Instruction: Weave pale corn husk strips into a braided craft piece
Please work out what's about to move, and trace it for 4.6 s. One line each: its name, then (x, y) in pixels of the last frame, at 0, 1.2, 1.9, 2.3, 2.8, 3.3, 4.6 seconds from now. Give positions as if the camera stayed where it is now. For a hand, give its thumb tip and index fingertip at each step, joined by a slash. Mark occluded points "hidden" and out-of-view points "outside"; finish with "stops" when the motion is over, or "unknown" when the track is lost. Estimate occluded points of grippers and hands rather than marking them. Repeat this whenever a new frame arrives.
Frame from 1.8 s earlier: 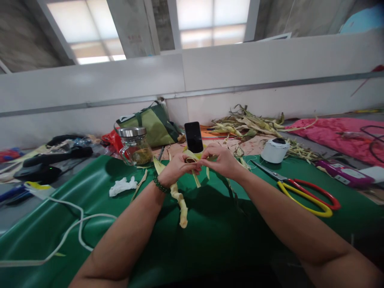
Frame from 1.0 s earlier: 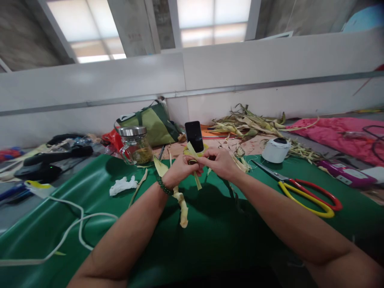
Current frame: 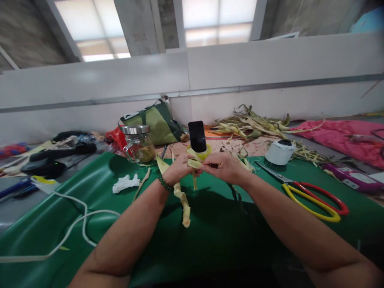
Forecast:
pale corn husk strip braid: (196, 163) (202, 158) (204, 156) (208, 162) (203, 158) (200, 157) (195, 153)
left hand: (207, 169)/(202, 171) (203, 159)/(187, 133) (202, 161)/(195, 134) (201, 168)/(204, 141) (214, 167)/(211, 164) (207, 159)/(203, 160) (199, 149)/(197, 149)
right hand: (199, 168)/(202, 175) (199, 161)/(204, 164) (201, 162)/(202, 156) (205, 157)/(208, 160) (212, 144)/(211, 154) (215, 147)/(218, 152) (198, 167)/(214, 173)

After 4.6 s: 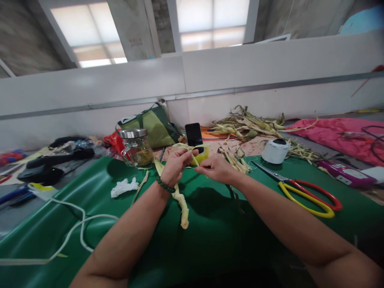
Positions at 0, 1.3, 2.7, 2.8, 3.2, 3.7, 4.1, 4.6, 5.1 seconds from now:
pale corn husk strip braid: (192, 155) (190, 159) (198, 148) (199, 153) (198, 157) (199, 155) (196, 155) (191, 153) (193, 153)
left hand: (196, 151)/(194, 151) (200, 157)/(198, 161) (201, 161)/(202, 144) (202, 165)/(207, 145) (198, 149)/(197, 156) (203, 161)/(196, 159) (199, 153)/(201, 162) (195, 156)/(196, 156) (203, 155)/(199, 162)
right hand: (195, 168)/(211, 174) (207, 164)/(213, 167) (197, 153)/(201, 163) (199, 150)/(200, 160) (202, 157)/(200, 159) (203, 154)/(201, 156) (201, 159)/(195, 159) (203, 157)/(201, 160) (202, 161)/(200, 164)

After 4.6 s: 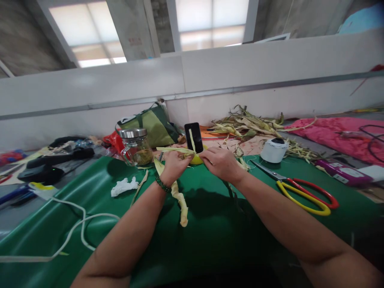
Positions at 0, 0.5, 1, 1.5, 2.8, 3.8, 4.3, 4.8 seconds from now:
pale corn husk strip braid: (191, 152) (192, 153) (191, 153) (192, 152) (194, 156) (200, 157) (195, 156) (200, 153)
left hand: (194, 155)/(195, 156) (203, 154)/(199, 161) (194, 146)/(196, 152) (196, 150)/(195, 154) (199, 157)/(194, 169) (202, 157)/(202, 164) (202, 160)/(199, 156) (201, 153)/(202, 155)
right hand: (202, 156)/(200, 159) (201, 160)/(199, 163) (197, 163)/(199, 169) (197, 162)/(200, 169) (204, 163)/(210, 169) (202, 148)/(207, 159) (195, 163)/(199, 166) (200, 156)/(205, 164)

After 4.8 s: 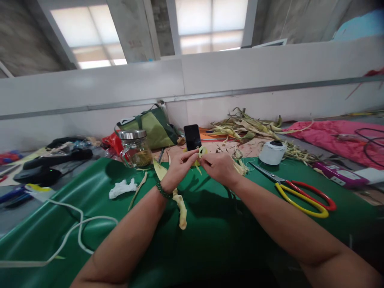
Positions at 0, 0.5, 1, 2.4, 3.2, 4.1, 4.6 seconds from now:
pale corn husk strip braid: (199, 155) (197, 152) (195, 157) (194, 159) stops
left hand: (200, 155)/(202, 157) (200, 156)/(203, 159) (198, 154)/(200, 159) (198, 165)/(194, 169) (198, 154)/(198, 158) (187, 162)/(190, 167) (201, 162)/(198, 165)
right hand: (199, 158)/(204, 166) (197, 161)/(203, 165) (198, 158)/(198, 158) (198, 167)/(202, 171) (196, 160)/(206, 172) (208, 154)/(209, 156) (196, 159)/(193, 159)

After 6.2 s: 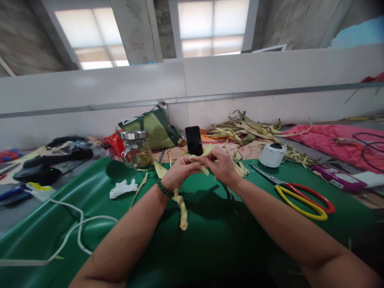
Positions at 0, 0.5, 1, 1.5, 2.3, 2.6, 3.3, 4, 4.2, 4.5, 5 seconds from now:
left hand: (204, 163)/(204, 161) (201, 164)/(199, 164) (195, 163)/(193, 163) (199, 167)/(198, 173) (208, 172)/(200, 175) (205, 168)/(199, 172) (202, 161)/(196, 167) (202, 162)/(199, 164) (204, 166)/(200, 167) stops
right hand: (201, 154)/(208, 162) (204, 158)/(205, 155) (196, 171)/(193, 174) (201, 161)/(202, 165) (199, 168)/(209, 171) (199, 164)/(205, 167) (199, 174)/(203, 173) (198, 176)/(191, 167) (201, 156)/(198, 159) (204, 156)/(204, 162) (204, 165)/(208, 170)

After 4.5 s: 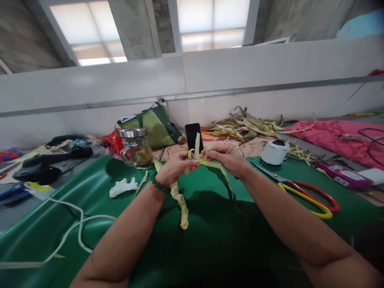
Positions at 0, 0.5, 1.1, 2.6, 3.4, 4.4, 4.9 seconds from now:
pale corn husk strip braid: (198, 158) (198, 157) (200, 159) (199, 156) (188, 154) (199, 162) (198, 153)
left hand: (203, 163)/(198, 161) (203, 164)/(197, 163) (201, 169)/(200, 172) (205, 161)/(203, 161) (192, 147)/(190, 150) (212, 170)/(211, 176) (198, 150)/(198, 153)
right hand: (204, 154)/(204, 159) (204, 163)/(208, 168) (199, 160)/(200, 162) (206, 159)/(211, 164) (200, 185)/(209, 190) (202, 162)/(206, 167) (207, 149)/(213, 161)

